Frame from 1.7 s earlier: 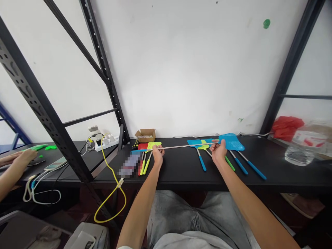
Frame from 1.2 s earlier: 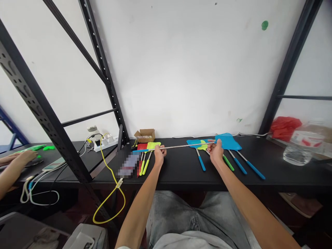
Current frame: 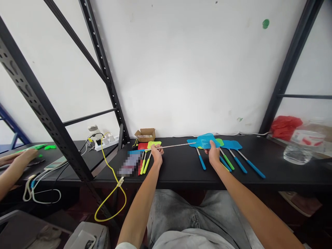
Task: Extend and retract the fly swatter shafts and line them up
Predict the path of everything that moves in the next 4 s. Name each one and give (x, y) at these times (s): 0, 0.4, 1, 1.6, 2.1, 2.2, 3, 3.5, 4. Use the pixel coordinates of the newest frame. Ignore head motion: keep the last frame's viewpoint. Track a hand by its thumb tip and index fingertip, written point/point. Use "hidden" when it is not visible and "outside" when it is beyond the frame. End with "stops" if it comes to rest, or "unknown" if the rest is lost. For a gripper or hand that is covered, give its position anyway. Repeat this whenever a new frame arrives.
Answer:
left hand: (153, 142)/(157, 150) (156, 142)/(159, 150) (159, 142)/(161, 150) (158, 142)/(159, 150) (163, 143)/(163, 151) (164, 143)/(164, 151) (162, 143)/(161, 150) (167, 144)/(165, 151) (161, 141)/(162, 150)
right hand: (210, 139)/(210, 145) (212, 139)/(208, 147) (207, 140)/(203, 146) (207, 140)/(205, 146) (208, 140)/(204, 147) (205, 140)/(202, 148) (206, 139)/(207, 146) (199, 142)/(199, 150) (202, 142)/(204, 145)

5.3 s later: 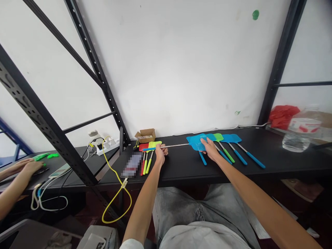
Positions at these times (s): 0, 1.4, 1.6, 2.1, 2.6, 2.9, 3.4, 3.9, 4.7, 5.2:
blue telescopic fly swatter: (176, 145) (182, 145) (182, 145) (186, 142) (194, 143) (183, 139) (184, 146) stops
left hand: (161, 142)/(162, 150) (176, 142)/(176, 150) (177, 142)/(177, 150) (167, 142)/(167, 144) (183, 153)/(182, 156) (178, 148)/(178, 148) (183, 151)/(183, 152) (172, 148)/(174, 147) (166, 151)/(165, 150) (167, 151)/(165, 150)
right hand: (200, 138)/(202, 142) (196, 141)/(199, 143) (198, 141)/(199, 141) (206, 135)/(208, 138) (202, 137)/(208, 140) (200, 139)/(202, 136) (201, 139)/(201, 136) (200, 139)/(200, 136) (190, 154)/(191, 156) (188, 154)/(182, 148)

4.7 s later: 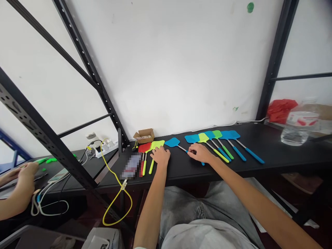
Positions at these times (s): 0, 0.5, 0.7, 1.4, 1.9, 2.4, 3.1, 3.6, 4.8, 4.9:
blue telescopic fly swatter: (181, 147) (182, 145) (187, 140) (187, 145) stops
neon yellow telescopic fly swatter: (155, 155) (155, 154) (155, 155) (155, 155) (157, 155) (164, 152) (188, 144) (187, 146) (198, 149) (199, 148)
left hand: (165, 150)/(164, 150) (165, 151)/(164, 150) (166, 150)/(164, 150) (166, 150)/(164, 150) (163, 151)/(165, 149) (170, 143)/(173, 138) (188, 147)/(187, 145) (190, 147)/(192, 149) (185, 157)/(186, 156) (182, 155)/(184, 155)
right hand: (188, 152)/(190, 155) (187, 152)/(181, 147) (188, 149)/(185, 146) (192, 155)/(193, 150) (196, 155)/(195, 149) (199, 149)/(195, 147) (189, 140)/(188, 141) (189, 141)/(189, 144) (213, 140)/(214, 141) (214, 139)/(215, 140)

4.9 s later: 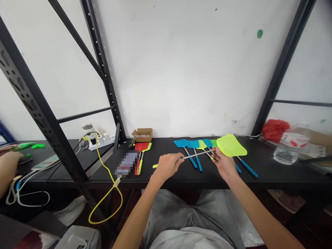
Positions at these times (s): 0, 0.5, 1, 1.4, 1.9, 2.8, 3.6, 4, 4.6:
neon yellow telescopic fly swatter: (201, 154) (198, 153) (197, 161) (198, 158) (198, 160) (200, 161) (202, 155) (204, 153) (205, 153)
left hand: (182, 159)/(183, 159) (184, 158)/(183, 157) (191, 163)/(189, 164) (187, 161)/(184, 165) (189, 163)/(187, 165) (188, 163)/(188, 166) (180, 160)/(179, 163) (179, 159)/(178, 162) (177, 160)/(176, 161)
right hand: (215, 148)/(215, 148) (208, 150)/(204, 150) (196, 158)/(192, 161) (202, 153)/(198, 157) (198, 157)/(193, 160) (196, 159)/(193, 161) (209, 151)/(206, 153) (214, 148)/(211, 151) (217, 147)/(214, 149)

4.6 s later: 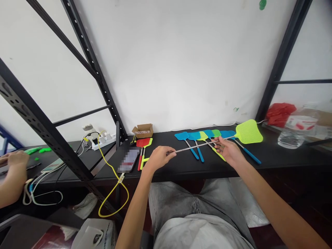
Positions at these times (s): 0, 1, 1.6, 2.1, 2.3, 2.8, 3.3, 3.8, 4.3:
neon yellow telescopic fly swatter: (204, 144) (214, 141) (213, 142) (218, 144) (218, 144) (219, 142) (219, 141) (212, 141) (183, 145)
left hand: (176, 153)/(176, 155) (175, 153)/(175, 153) (170, 151)/(170, 151) (180, 154)/(179, 154) (179, 153)/(179, 155) (171, 152)/(169, 154) (164, 151)/(162, 153) (158, 142)/(159, 140) (176, 142)/(179, 152)
right hand: (217, 137)/(214, 140) (214, 138)/(210, 142) (217, 137)/(214, 140) (202, 144)/(197, 148) (203, 144)/(197, 148) (212, 139)/(207, 143) (219, 137)/(216, 140) (227, 137)/(227, 138) (210, 139)/(206, 141)

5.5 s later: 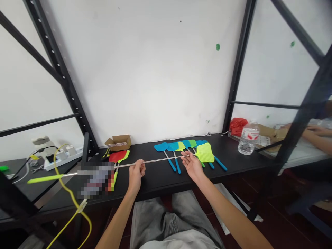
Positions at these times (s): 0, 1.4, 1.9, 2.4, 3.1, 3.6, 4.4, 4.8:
neon yellow telescopic fly swatter: (136, 163) (135, 164) (132, 164) (130, 166) (132, 167) (134, 167) (134, 168) (133, 173)
left hand: (143, 160)/(143, 167) (132, 161)/(134, 166) (133, 161)/(135, 168) (136, 160)/(138, 167) (140, 163)/(141, 170) (132, 162)/(137, 169) (138, 164)/(141, 172) (140, 167)/(140, 172)
right hand: (190, 151)/(186, 153) (182, 155)/(179, 159) (181, 155)/(176, 160) (183, 154)/(179, 156) (191, 151)/(185, 153) (199, 151)/(189, 153) (196, 151)/(187, 154) (195, 151)/(188, 154)

